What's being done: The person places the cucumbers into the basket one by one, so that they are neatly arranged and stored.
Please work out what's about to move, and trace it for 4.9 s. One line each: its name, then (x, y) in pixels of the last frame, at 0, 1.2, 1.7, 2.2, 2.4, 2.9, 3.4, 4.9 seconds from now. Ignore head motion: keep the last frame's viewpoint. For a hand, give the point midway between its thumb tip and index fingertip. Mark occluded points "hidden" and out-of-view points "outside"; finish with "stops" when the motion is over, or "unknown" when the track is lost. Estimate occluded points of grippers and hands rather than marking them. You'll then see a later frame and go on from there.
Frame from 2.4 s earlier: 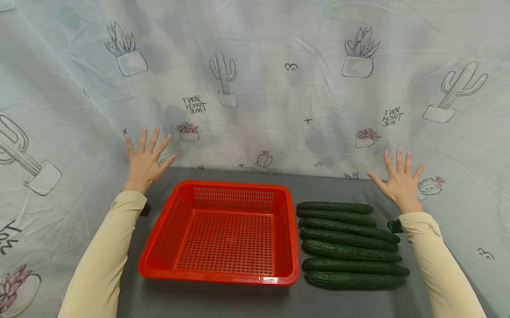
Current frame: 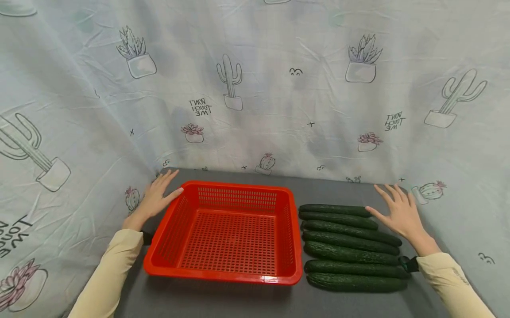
dark green cucumber: (357, 283) (357, 283) (357, 283) (357, 283) (357, 283) (356, 283) (361, 269) (320, 208)
left hand: (175, 181) (178, 199) (181, 202) stops
right hand: (372, 200) (357, 256) (355, 277) (352, 284) (352, 287) (352, 289) (358, 274) (308, 210)

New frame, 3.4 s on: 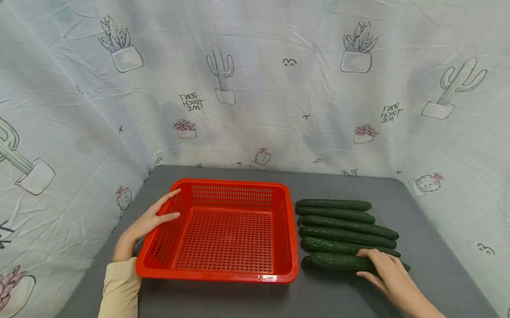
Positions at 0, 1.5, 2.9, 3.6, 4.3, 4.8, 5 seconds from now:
dark green cucumber: (358, 263) (316, 203) (265, 185) (244, 185) (231, 198) (232, 203) (233, 205)
right hand: (356, 268) (304, 206) (254, 187) (235, 187) (219, 199) (220, 204) (221, 206)

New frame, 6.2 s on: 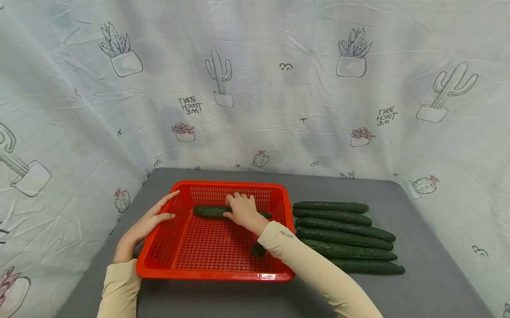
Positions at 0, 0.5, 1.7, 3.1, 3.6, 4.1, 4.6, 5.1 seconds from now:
right hand: (222, 213) (221, 207) (248, 197) (298, 214) (310, 227) (322, 242) (334, 256) (342, 265)

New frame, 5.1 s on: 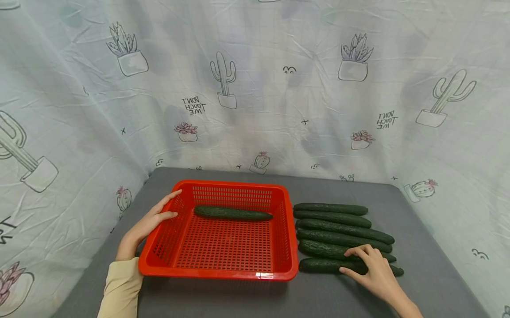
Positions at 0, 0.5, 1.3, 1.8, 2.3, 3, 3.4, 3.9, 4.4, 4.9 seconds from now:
long curved green cucumber: (351, 267) (352, 269) (353, 269) (355, 264) (358, 251) (349, 219) (325, 206) (293, 197) (279, 196) (262, 197)
right hand: (341, 266) (343, 276) (344, 272) (345, 266) (349, 252) (340, 220) (316, 208) (286, 200) (269, 199) (249, 199)

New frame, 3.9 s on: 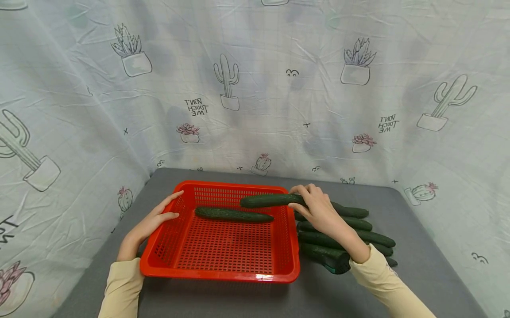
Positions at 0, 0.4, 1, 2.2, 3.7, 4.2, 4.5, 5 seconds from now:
long curved green cucumber: (295, 200) (281, 198) (264, 199) (235, 206) (231, 222) stops
right hand: (288, 202) (271, 201) (251, 201) (223, 207) (224, 224) (229, 226) (232, 223) (242, 210)

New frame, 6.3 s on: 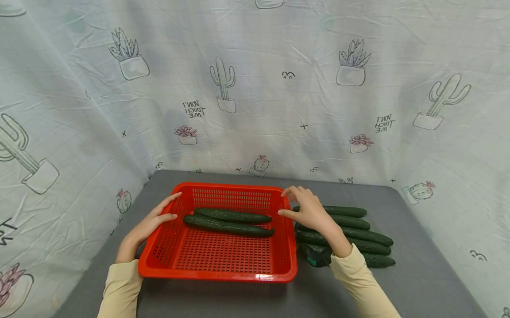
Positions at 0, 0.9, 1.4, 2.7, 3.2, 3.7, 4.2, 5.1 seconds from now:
thick bumpy green cucumber: (346, 258) (346, 258) (346, 258) (346, 258) (346, 258) (346, 260) (347, 262) (351, 234)
right hand: (278, 207) (298, 225) (309, 239) (335, 262) (336, 262) (336, 265) (335, 264) (340, 236)

